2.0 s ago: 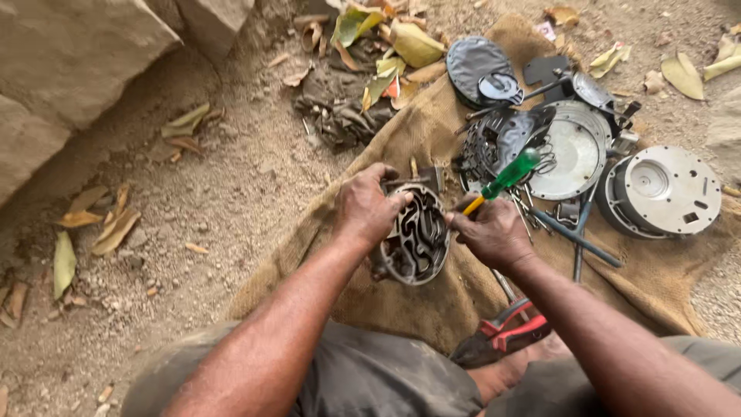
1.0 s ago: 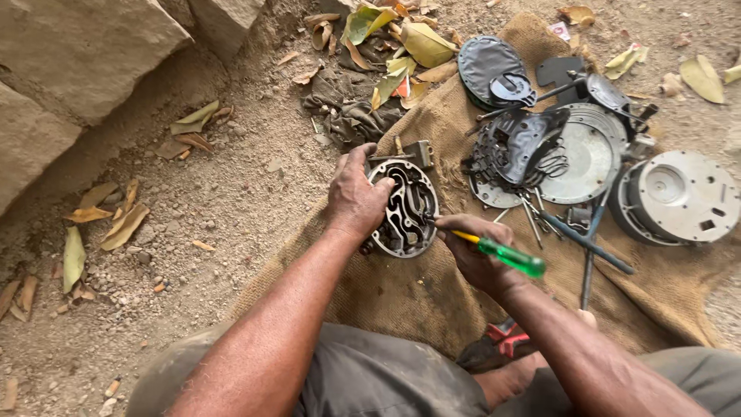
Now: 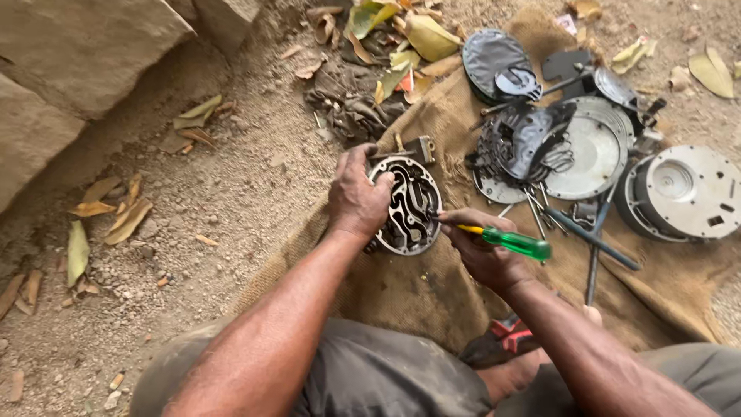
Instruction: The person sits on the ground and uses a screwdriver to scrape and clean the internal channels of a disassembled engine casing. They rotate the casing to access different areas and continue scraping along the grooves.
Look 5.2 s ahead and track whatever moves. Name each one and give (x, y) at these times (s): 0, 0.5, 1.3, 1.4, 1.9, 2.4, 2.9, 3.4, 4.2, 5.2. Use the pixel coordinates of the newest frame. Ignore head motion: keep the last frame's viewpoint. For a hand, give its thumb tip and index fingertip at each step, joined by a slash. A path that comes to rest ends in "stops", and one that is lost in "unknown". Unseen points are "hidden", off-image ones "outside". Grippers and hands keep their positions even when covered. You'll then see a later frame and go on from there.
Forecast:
round metal engine casing with winding channels: (404, 205) (408, 205) (412, 206) (411, 207) (413, 208) (419, 206) (413, 209) (409, 208) (416, 208) (416, 211)
green and yellow screwdriver: (483, 233) (497, 215) (507, 208) (505, 208) (494, 211) (501, 212) (482, 221) (485, 235) (511, 210) (499, 208)
left hand: (383, 177)/(370, 147) (388, 177)/(373, 148) (403, 183)/(378, 154) (407, 181)/(380, 148) (407, 185)/(384, 151) (415, 185)/(397, 148) (407, 185)/(389, 154) (395, 181)/(372, 145) (401, 189)/(383, 145) (402, 186)/(396, 140)
right hand: (441, 228)/(439, 218) (451, 220)/(450, 217) (456, 219)/(454, 222) (459, 217)/(457, 221) (449, 220)/(448, 223) (450, 219)/(447, 227) (450, 225)/(450, 228) (450, 231)/(443, 224) (462, 209)/(461, 203) (456, 211)/(456, 210)

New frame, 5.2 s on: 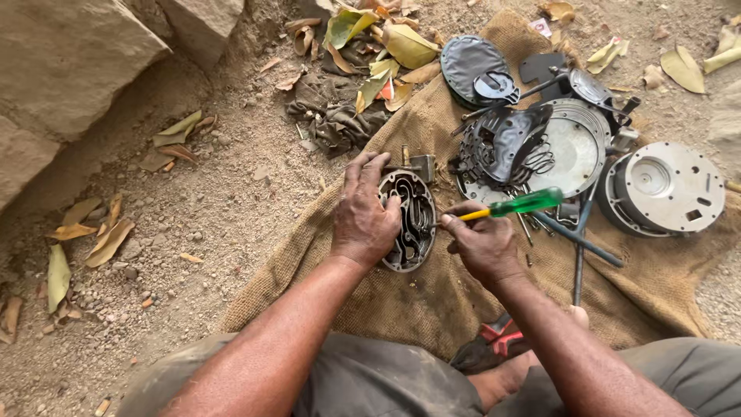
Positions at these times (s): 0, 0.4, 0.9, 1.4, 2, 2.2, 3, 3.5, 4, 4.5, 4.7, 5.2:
green and yellow screwdriver: (489, 212) (504, 225) (497, 204) (489, 203) (511, 201) (495, 208) (516, 208) (514, 207) (507, 214) (489, 234) stops
left hand: (390, 195)/(382, 149) (385, 197)/(379, 154) (385, 195)/(376, 153) (389, 195)/(381, 151) (383, 195)/(376, 154) (387, 193)/(381, 152) (394, 198)/(364, 138) (399, 188)/(363, 121) (389, 191)/(359, 129) (387, 191)/(359, 130) (381, 200)/(359, 147) (387, 192)/(362, 132)
right hand: (446, 217)/(446, 215) (459, 216)/(459, 219) (454, 211)/(454, 209) (446, 208)/(448, 209) (459, 203)/(458, 200) (453, 210)/(452, 209) (464, 209)/(463, 206) (465, 211)/(470, 208) (457, 218)/(456, 215) (443, 239)/(438, 232) stops

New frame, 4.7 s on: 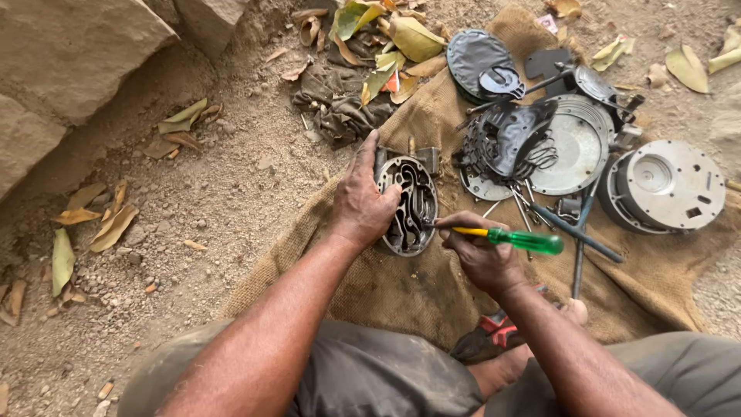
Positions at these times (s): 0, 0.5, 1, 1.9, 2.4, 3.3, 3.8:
green and yellow screwdriver: (486, 233) (488, 236) (481, 237) (481, 245) (490, 232) (502, 228) (498, 220)
left hand: (382, 197)/(360, 145) (388, 190)/(364, 130) (385, 193)/(362, 135) (384, 193)/(362, 137) (383, 190)/(362, 132) (399, 184)/(378, 128) (396, 181)/(378, 123)
right hand: (441, 233)/(435, 226) (441, 234)/(438, 225) (439, 240)/(434, 231) (440, 242)/(434, 233) (443, 237)/(438, 227) (450, 230)/(450, 227) (453, 225)/(451, 222)

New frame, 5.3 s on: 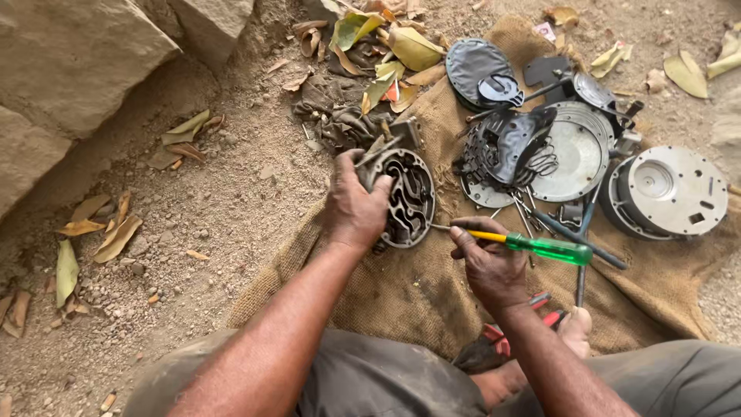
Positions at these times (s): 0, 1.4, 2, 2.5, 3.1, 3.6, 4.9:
round metal engine casing with winding channels: (399, 197) (402, 197) (404, 201) (396, 197) (407, 199) (408, 167) (384, 178)
green and yellow screwdriver: (505, 239) (482, 229) (490, 231) (513, 229) (500, 235) (521, 216) (452, 241)
left hand: (380, 179)/(359, 157) (388, 181)/(363, 157) (393, 177)/(369, 150) (374, 172)/(350, 159) (384, 190)/(334, 178) (412, 164)/(356, 117) (377, 144)/(361, 135)
right hand: (454, 229)/(454, 223) (436, 224)/(437, 232) (441, 226)/(441, 231) (463, 218)/(461, 212) (453, 217)/(453, 212) (471, 203)/(476, 191) (469, 218)/(447, 194)

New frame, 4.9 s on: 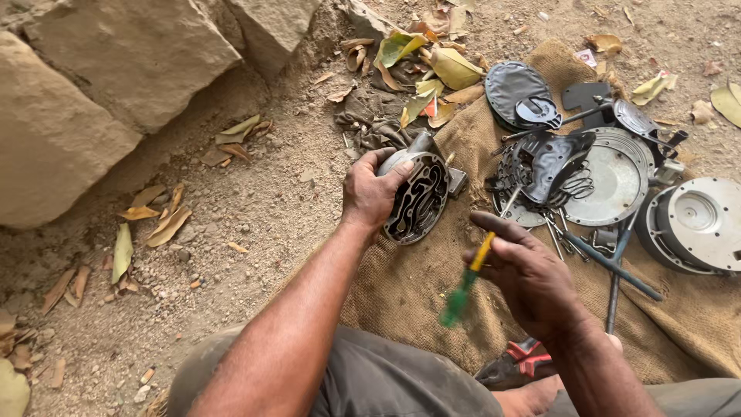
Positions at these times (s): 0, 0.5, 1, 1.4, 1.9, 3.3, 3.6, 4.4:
green and yellow screwdriver: (478, 259) (490, 275) (474, 266) (484, 251) (489, 272) (484, 245) (491, 242) (484, 247)
left hand: (411, 163)/(396, 154) (407, 160)/(397, 155) (415, 166)/(396, 151) (419, 168)/(401, 150) (421, 164)/(401, 148) (418, 171)/(398, 155) (423, 173)/(405, 154) (417, 173)/(398, 154)
right hand: (496, 238)/(476, 214) (446, 253)/(433, 241) (440, 249)/(427, 248) (439, 239)/(437, 246) (450, 252)/(433, 238) (438, 250)/(410, 242) (444, 251)/(418, 241) (438, 246)/(416, 233)

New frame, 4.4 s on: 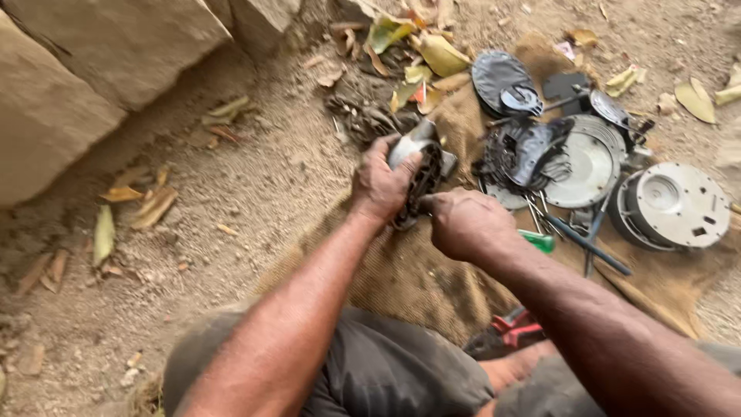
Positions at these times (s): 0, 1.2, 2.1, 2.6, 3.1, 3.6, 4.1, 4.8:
round metal engine casing with winding channels: (417, 174) (420, 178) (416, 170) (414, 175) (437, 147) (441, 137) (441, 176) (443, 194)
green and yellow screwdriver: (486, 227) (486, 236) (471, 226) (480, 235) (586, 221) (588, 188) (553, 220) (558, 246)
left hand: (423, 157)/(403, 140) (427, 157)/(405, 141) (423, 153)/(404, 137) (418, 148)/(392, 146) (408, 128)/(404, 130) (425, 160)/(409, 152) (431, 197)/(427, 214) (507, 260)/(488, 269)
right hand: (444, 227)/(420, 216) (443, 239)/(421, 227) (439, 219)/(428, 199) (456, 235)/(443, 224) (559, 214)/(548, 193) (566, 179)/(555, 158) (535, 224)/(525, 207) (526, 244)/(514, 235)

